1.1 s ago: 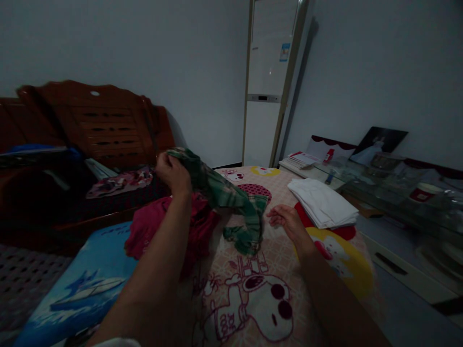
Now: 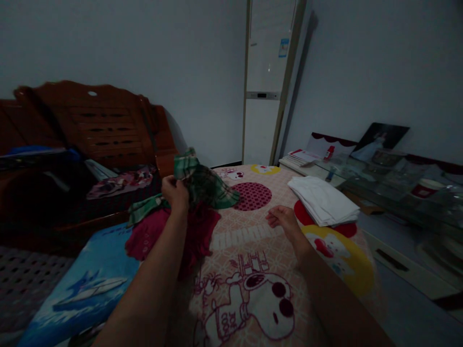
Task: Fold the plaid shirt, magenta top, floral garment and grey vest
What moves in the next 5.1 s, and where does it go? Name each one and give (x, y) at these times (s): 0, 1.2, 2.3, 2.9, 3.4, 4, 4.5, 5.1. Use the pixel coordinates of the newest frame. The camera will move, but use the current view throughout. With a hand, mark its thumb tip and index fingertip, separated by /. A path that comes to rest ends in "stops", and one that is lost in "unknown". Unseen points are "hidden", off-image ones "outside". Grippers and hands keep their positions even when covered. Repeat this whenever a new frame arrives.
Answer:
white garment: (324, 199) (322, 195) (202, 186) (168, 191) stops
white shirt: hidden hidden (324, 199) (324, 199) (324, 199) (319, 197) (314, 192) (254, 212)
right hand: (271, 209)/(271, 213) (300, 201)/(296, 201) (290, 202)/(290, 207) (299, 202)/(297, 204) (332, 211)/(331, 211) (329, 207)/(330, 208) (318, 197)/(314, 197) (266, 220)/(264, 221)

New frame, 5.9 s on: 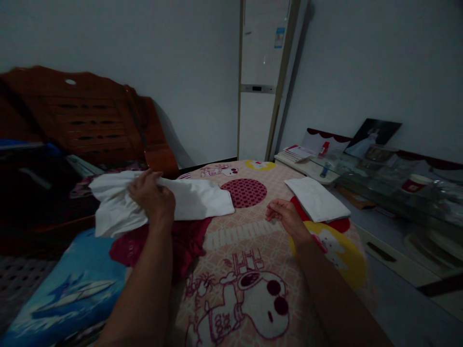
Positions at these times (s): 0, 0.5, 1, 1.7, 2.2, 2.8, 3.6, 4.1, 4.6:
white shirt: (170, 198) (155, 203) (125, 211) (130, 214) stops
white T-shirt: (318, 199) (318, 199) (318, 199) (318, 199) (318, 199) (314, 195) (289, 188) (249, 212) (144, 192)
left hand: (164, 184)/(165, 171) (207, 211)/(212, 208) (152, 187)/(154, 183) (201, 202)/(207, 203) (206, 201)/(213, 198) (203, 205)/(211, 208) (225, 197)/(230, 185) (229, 197)/(233, 199) (148, 178)/(144, 167)
right hand: (269, 205)/(270, 208) (268, 207)/(268, 212) (267, 207)/(268, 211) (277, 202)/(276, 206) (321, 209)/(320, 208) (326, 206)/(326, 207) (282, 203)/(280, 203) (269, 204)/(268, 211) (270, 204)/(270, 211)

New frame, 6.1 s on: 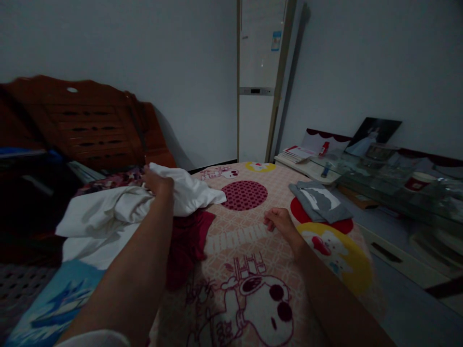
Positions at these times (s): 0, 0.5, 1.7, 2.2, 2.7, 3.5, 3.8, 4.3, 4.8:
grey vest with white sleeves: (320, 200) (320, 200) (320, 200) (319, 199) (286, 194) (256, 211) (256, 212) stops
right hand: (265, 213)/(266, 220) (264, 213)/(266, 221) (306, 201)/(304, 201) (320, 211)/(316, 209) (265, 210)/(264, 210) (290, 208)/(290, 204) (287, 209)/(286, 204) stops

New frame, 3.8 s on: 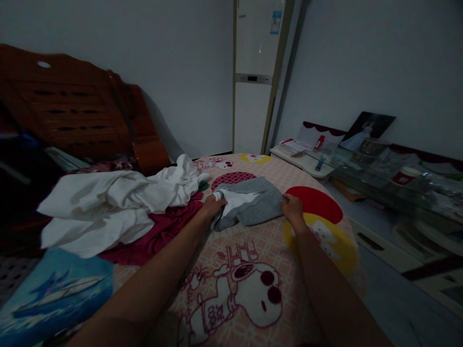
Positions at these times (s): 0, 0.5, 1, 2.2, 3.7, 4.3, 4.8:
grey vest with white sleeves: (250, 202) (251, 203) (249, 205) (235, 204) (265, 197) (249, 212) (253, 228)
right hand: (280, 201)/(280, 195) (281, 198)/(280, 192) (281, 199)/(280, 193) (246, 211)/(240, 217) (258, 214)/(254, 201) (257, 223)/(255, 220) (286, 199)/(289, 206)

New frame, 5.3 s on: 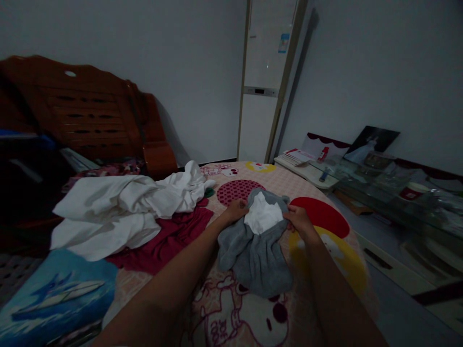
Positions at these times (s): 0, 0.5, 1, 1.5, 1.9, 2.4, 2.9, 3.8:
grey vest with white sleeves: (258, 239) (248, 210) (244, 213) (243, 213) (244, 214) (252, 218) (255, 219) (256, 215)
left hand: (248, 210)/(247, 206) (227, 181)/(228, 167) (226, 201)/(223, 199) (227, 218)/(222, 221) (214, 202)/(214, 206) (230, 218)/(227, 221) (214, 223)/(208, 227) (214, 205)/(216, 196)
right hand: (281, 214)/(280, 209) (280, 170)/(283, 162) (266, 218)/(271, 221) (250, 228)/(256, 227) (280, 210)/(276, 210) (289, 211)/(289, 213) (306, 219)/(306, 223) (301, 196)/(304, 189)

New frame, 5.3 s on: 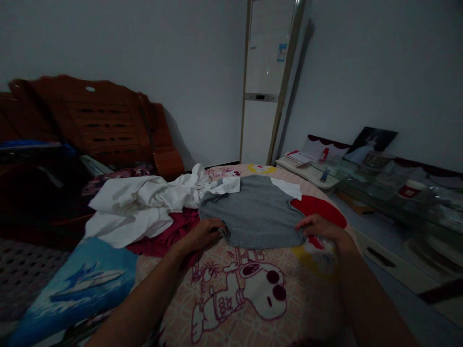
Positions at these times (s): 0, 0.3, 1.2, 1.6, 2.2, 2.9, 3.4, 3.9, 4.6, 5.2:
grey vest with white sleeves: (257, 212) (255, 216) (253, 226) (252, 226) (250, 226) (250, 230) (250, 230) (251, 229) (251, 229) (254, 232)
left hand: (221, 234)/(225, 236) (220, 229)/(209, 236) (230, 192)/(232, 182) unknown
right hand: (304, 234)/(298, 229) (306, 230)/(304, 230) (260, 204)/(258, 199) (260, 207)/(257, 202) (260, 206)/(257, 202) (260, 206)/(256, 202) (260, 206)/(257, 202) (261, 206)/(257, 202) (263, 198)/(260, 199) (271, 181)/(270, 180)

